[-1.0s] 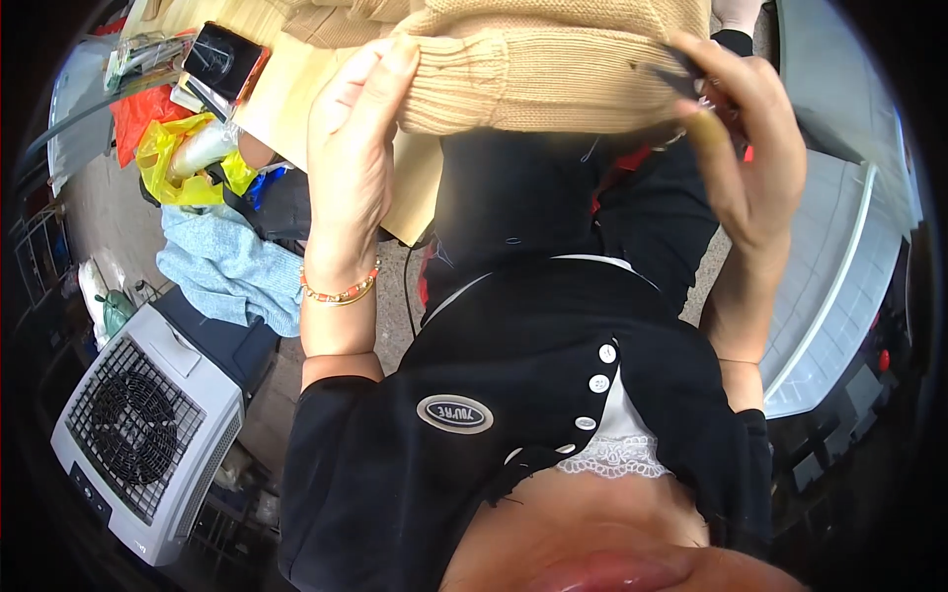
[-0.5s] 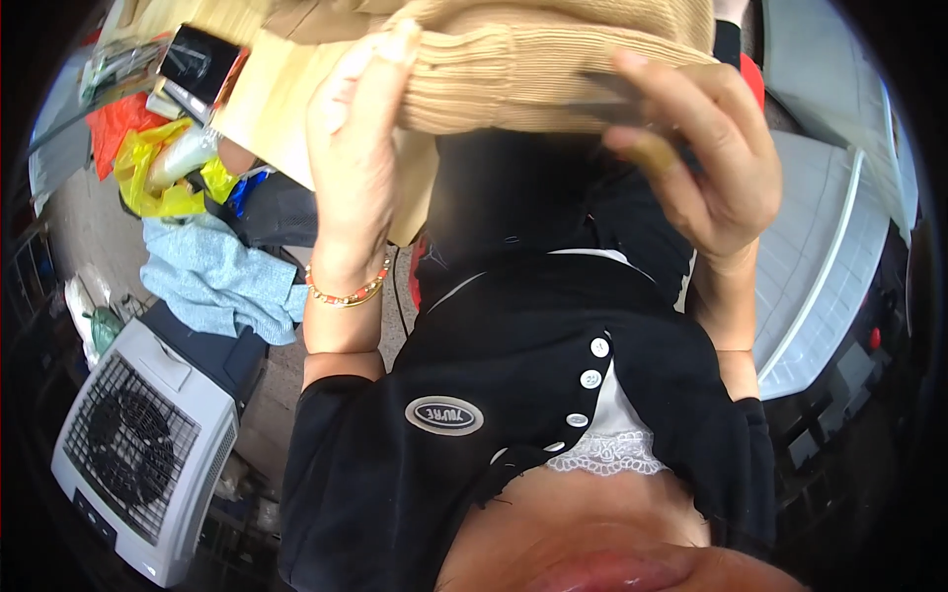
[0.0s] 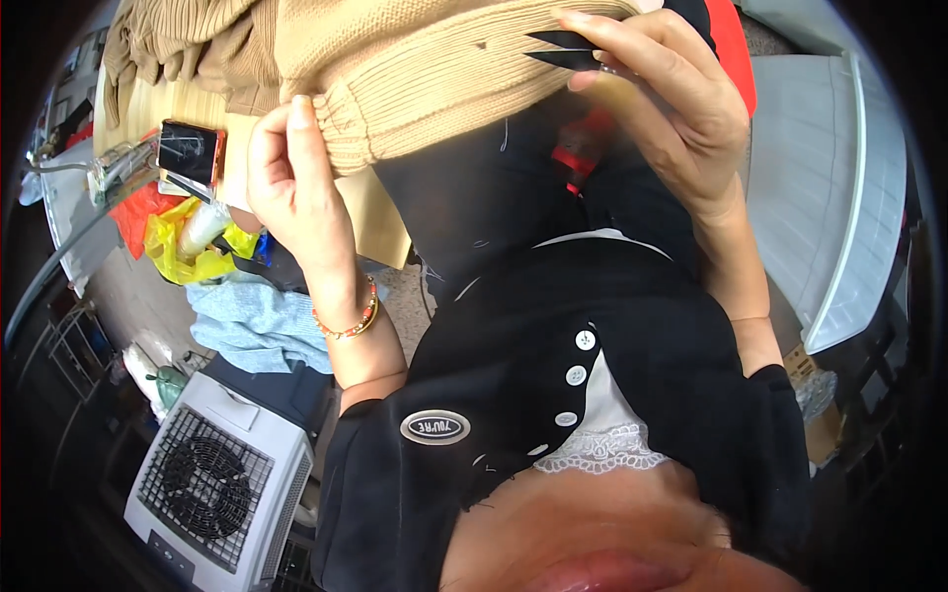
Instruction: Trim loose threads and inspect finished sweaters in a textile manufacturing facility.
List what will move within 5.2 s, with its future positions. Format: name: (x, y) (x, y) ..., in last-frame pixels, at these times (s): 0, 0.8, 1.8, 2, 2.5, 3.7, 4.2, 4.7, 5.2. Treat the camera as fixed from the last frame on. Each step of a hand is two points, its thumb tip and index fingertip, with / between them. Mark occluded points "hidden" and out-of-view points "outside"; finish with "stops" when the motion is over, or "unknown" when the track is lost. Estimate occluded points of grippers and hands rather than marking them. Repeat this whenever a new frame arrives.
tan knit sweater: (437, 67) outside outside outside (492, 44) (475, 95) (490, 61) (536, 61) (529, 63)
black thread snips: (585, 53) (673, 77) (620, 48) (636, 48) hidden (525, 52) (576, 0) (664, 42) (627, 39)
left hand: (294, 104)/(309, 103) (572, 6)/outside outside outside (170, 133)/(202, 97) (429, 102)/(391, 49) (420, 101)/(387, 46) outside outside
right hand: (585, 80)/(578, 11) (649, 94)/(660, 39) (610, 54)/(636, 11) (625, 61)/(655, 19) (652, 63)/(656, 51) (531, 63)/(537, 16) (593, 22)/outside (650, 47)/outside (615, 51)/(647, 14)

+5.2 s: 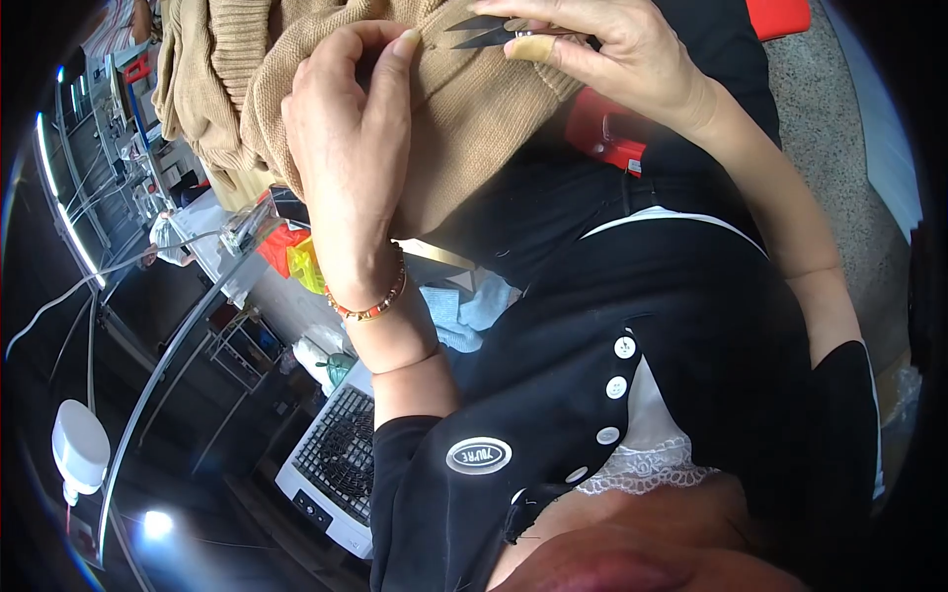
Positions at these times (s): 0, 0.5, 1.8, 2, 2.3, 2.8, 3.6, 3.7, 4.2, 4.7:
tan knit sweater: (437, 111) (438, 113) (432, 115) (436, 115) (434, 119) (437, 117) (436, 106) (437, 95) (437, 88) (435, 86)
black thread snips: (501, 31) (500, 32) (499, 31) (497, 37) (489, 40) (496, 34) (499, 3) (507, 1) outside outside
left hand: (409, 42)/(398, 39) (405, 47)/(397, 34) (401, 51)/(410, 25) (402, 48)/(410, 21) (399, 47)/(400, 15) (396, 46)/(393, 14) (406, 41)/(399, 15) (406, 33)/(398, 9) outside outside
right hand: (512, 43)/outside (513, 47)/(491, 4) (519, 47)/outside (516, 48)/outside (510, 49)/(466, 3) (517, 43)/outside (516, 10)/outside outside outside (577, 5)/outside

